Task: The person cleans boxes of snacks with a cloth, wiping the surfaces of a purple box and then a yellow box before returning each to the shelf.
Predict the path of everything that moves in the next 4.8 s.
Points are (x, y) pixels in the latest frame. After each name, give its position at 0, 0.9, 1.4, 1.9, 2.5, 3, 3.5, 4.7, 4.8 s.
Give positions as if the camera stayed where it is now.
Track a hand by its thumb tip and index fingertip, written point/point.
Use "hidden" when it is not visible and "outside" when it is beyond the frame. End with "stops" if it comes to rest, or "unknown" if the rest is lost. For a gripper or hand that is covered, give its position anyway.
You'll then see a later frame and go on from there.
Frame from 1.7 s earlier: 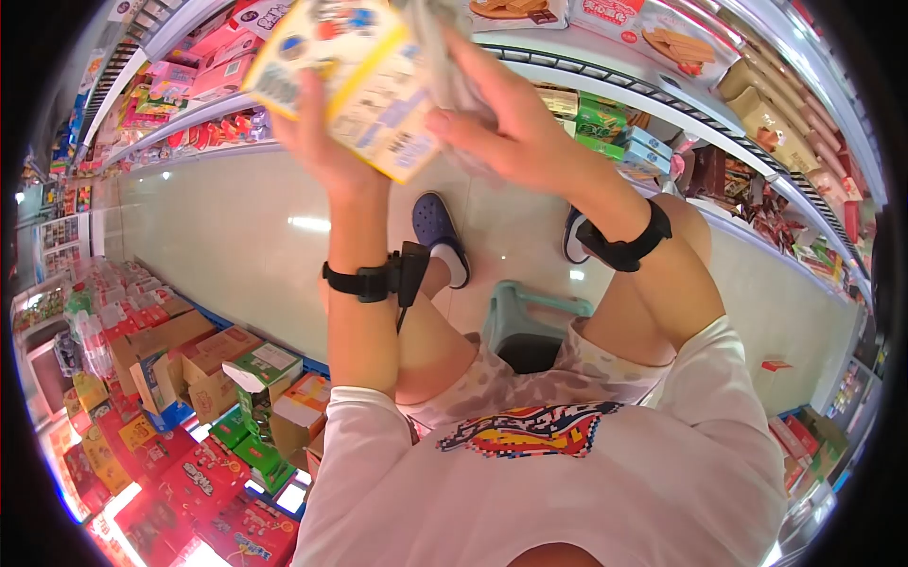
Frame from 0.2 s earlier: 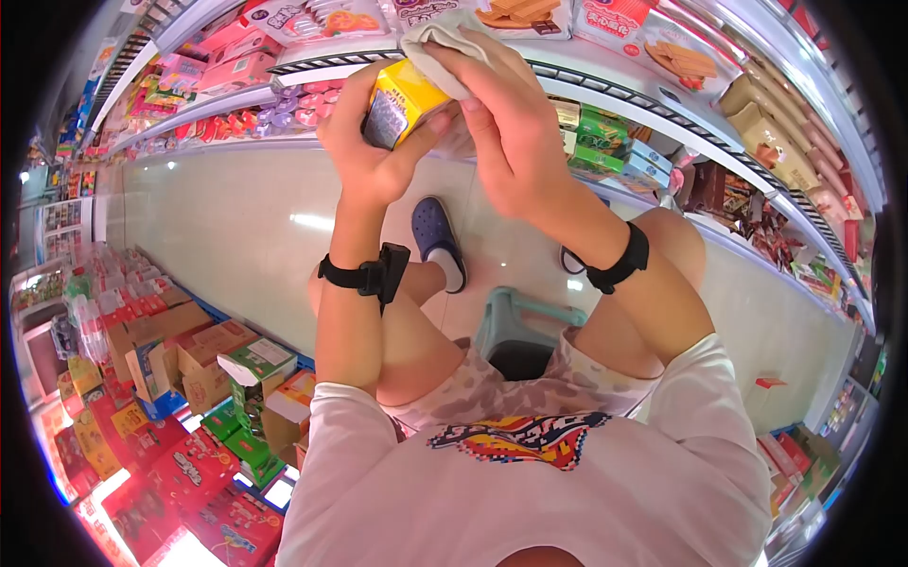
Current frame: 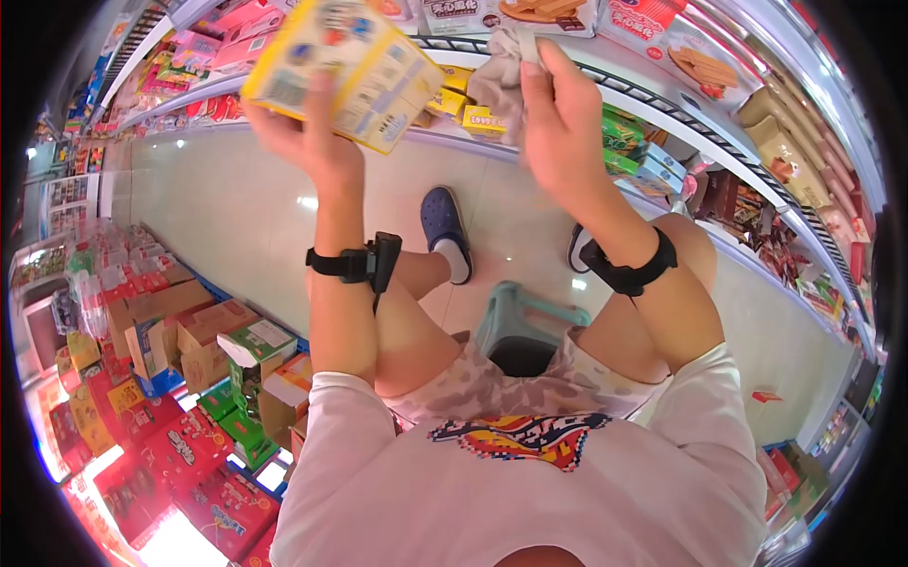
yellow and blue snack box: (345, 74) (424, 158) (431, 109) (453, 77) (429, 133) (428, 128) (430, 126) (438, 127) (435, 119)
grey cleaning cloth: (502, 78) (451, 222) (445, 161) (474, 144) (434, 161) (428, 166) (438, 161) (435, 120) (445, 154)
left hand: (349, 74)/(294, 57) (460, 154)/(440, 128) (547, 187)/(546, 189) (579, 181)/(573, 191) (534, 193)/(528, 191) (539, 216)/(540, 189) (545, 201)/(543, 171) (553, 210)/(548, 187) (565, 178)/(562, 166)
right hand: (522, 69)/(500, 50) (424, 127)/(428, 128) (440, 145)/(437, 112) (462, 111)/(456, 88) (422, 163)/(422, 138) (418, 146)/(421, 123) (424, 138)/(427, 117) (436, 133)/(434, 115) (431, 135)/(428, 118)

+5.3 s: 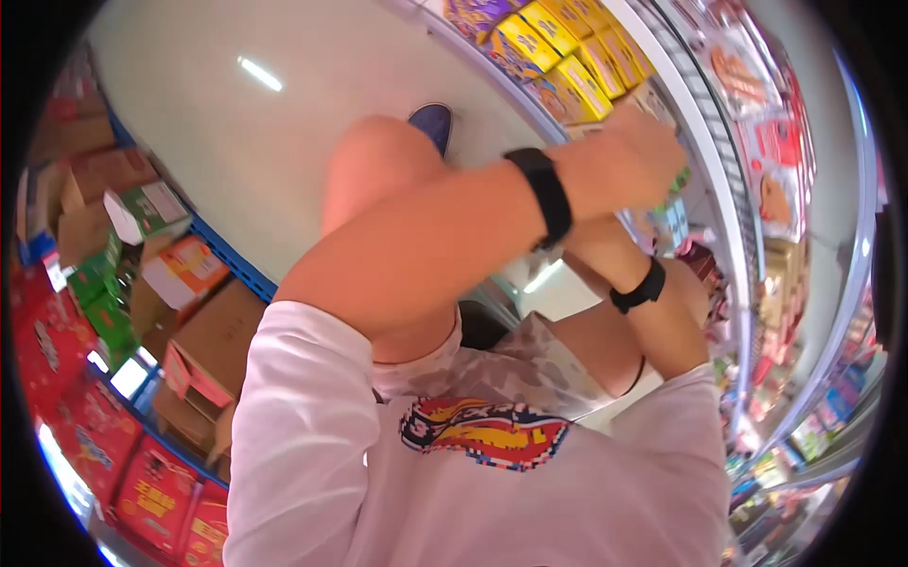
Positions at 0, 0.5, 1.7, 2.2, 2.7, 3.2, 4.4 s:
grey cleaning cloth: (564, 149) (605, 234) (696, 158) (650, 161) (628, 163) (605, 195) (623, 230)
left hand: (645, 185)/(642, 174) (641, 154)/(630, 149) (734, 132)/(720, 136) (676, 101)/(664, 103) (660, 133)/(645, 128) (620, 150)/(601, 130) (652, 202)/(635, 198)
right hand: (530, 209)/(521, 168) (618, 219)/(604, 208) (682, 170)/(711, 149) (640, 186)/(668, 152) (619, 183)/(624, 170) (602, 207)/(603, 193) (640, 106)/(651, 98)

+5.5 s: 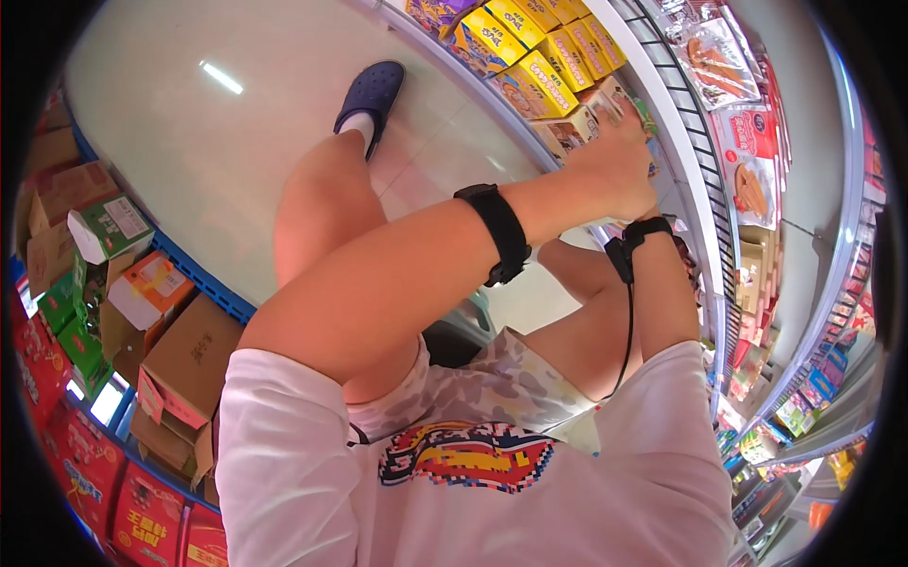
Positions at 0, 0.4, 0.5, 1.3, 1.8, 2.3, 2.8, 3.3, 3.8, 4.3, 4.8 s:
yellow and blue snack box: hidden hidden hidden hidden outside outside outside outside outside outside (527, 1)
left hand: (635, 182)/(624, 153) (640, 172)/(621, 155) (648, 162)/(625, 154) (709, 158)/(697, 158) (709, 178)/(704, 175) (714, 124)/(707, 121) (705, 101)/(700, 103) (710, 106)/(707, 104) (710, 118)/(709, 119) (712, 127)/(709, 125) (715, 143)/(716, 138)
right hand: (596, 115)/(610, 105) (648, 197)/(643, 177) (672, 236)/(670, 200) outside outside outside (547, 0)/outside (549, 7)/outside outside (551, 2)/outside (543, 29)/outside

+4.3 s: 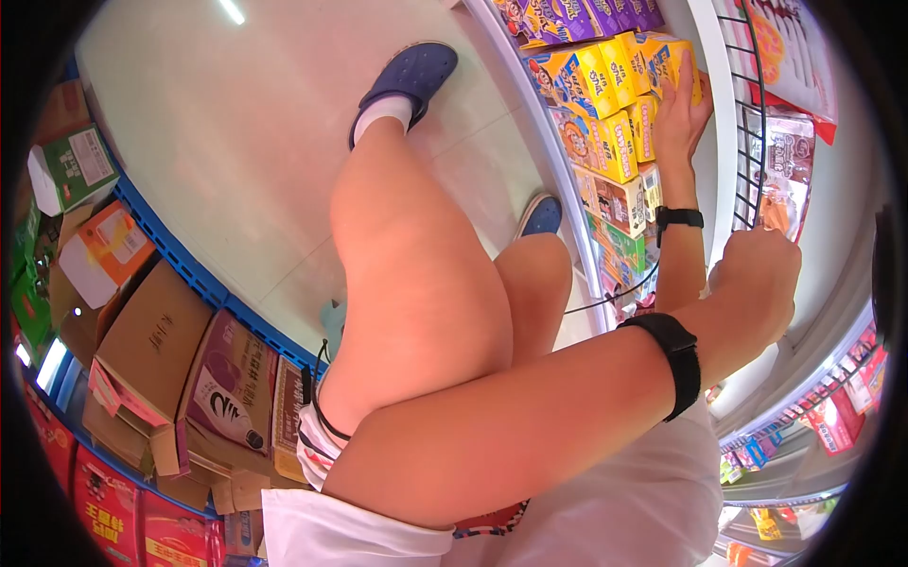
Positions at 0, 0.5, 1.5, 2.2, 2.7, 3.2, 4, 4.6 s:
yellow and blue snack box: (668, 67) (657, 74) (714, 408) (729, 307) (711, 320) (712, 329) (719, 347) (729, 341)
grey cleaning cloth: hidden (765, 237) (790, 350) (753, 346) (728, 346) (725, 347) (737, 338) (750, 345)
left hand: (769, 292)/(766, 287) (765, 306)/(766, 300) (761, 427)/(791, 313) (703, 327)/(789, 272) (694, 328)/(777, 283) (703, 331)/(789, 305) (705, 335)/(780, 343) (737, 342)/(788, 298)
right hand: (669, 79)/(684, 53) (654, 104)/(679, 79) (760, 384)/(786, 349) (757, 354)/(762, 341) (724, 341)/(737, 333) (730, 340)/(740, 331) (726, 338)/(743, 338) (751, 340)/(763, 332)

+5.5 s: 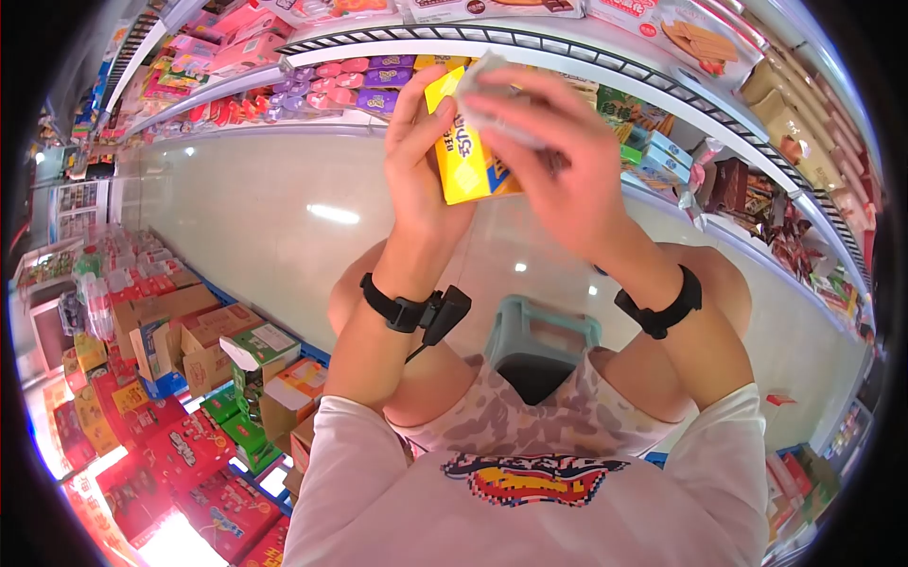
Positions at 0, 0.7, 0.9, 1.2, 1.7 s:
yellow and blue snack box: (471, 142) (476, 138) (443, 117) (437, 125) (417, 120)
grey cleaning cloth: (497, 102) (490, 93) (478, 108) (458, 109) (446, 144)
left hand: (442, 104)/(444, 67) (429, 86)/(445, 55) (385, 82)/(400, 51) (377, 89)/(396, 55) (335, 93)/(353, 59)
right hand: (496, 136)/(479, 102) (504, 126)/(476, 88) (495, 151)/(470, 115) (482, 168)/(443, 140) (476, 185)/(438, 158)

